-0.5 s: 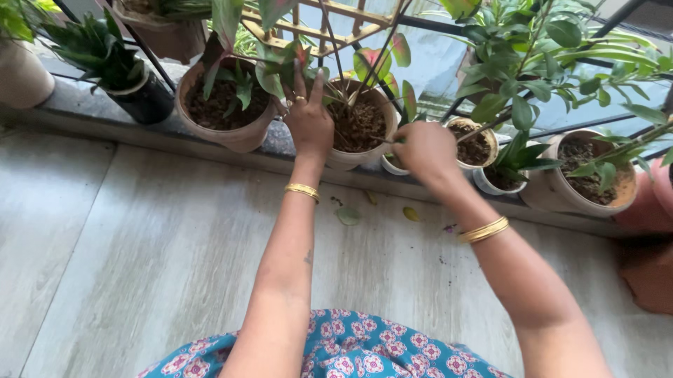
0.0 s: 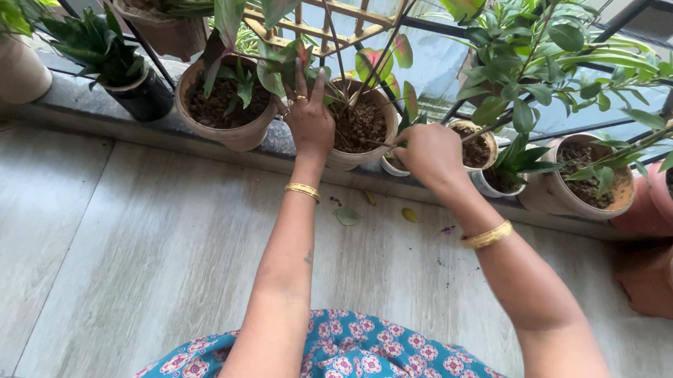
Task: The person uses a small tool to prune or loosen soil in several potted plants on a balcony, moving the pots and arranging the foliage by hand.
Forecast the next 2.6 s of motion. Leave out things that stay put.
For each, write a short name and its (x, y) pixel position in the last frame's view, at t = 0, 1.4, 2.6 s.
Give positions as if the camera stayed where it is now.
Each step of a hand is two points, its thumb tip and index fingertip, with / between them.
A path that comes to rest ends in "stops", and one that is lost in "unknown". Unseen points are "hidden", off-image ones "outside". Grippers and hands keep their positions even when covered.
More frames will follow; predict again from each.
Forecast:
small thin metal gardening tool: (386, 144) (387, 133) (380, 124)
right hand: (395, 153)/(398, 144) (396, 140)/(399, 132) (388, 134)/(395, 124)

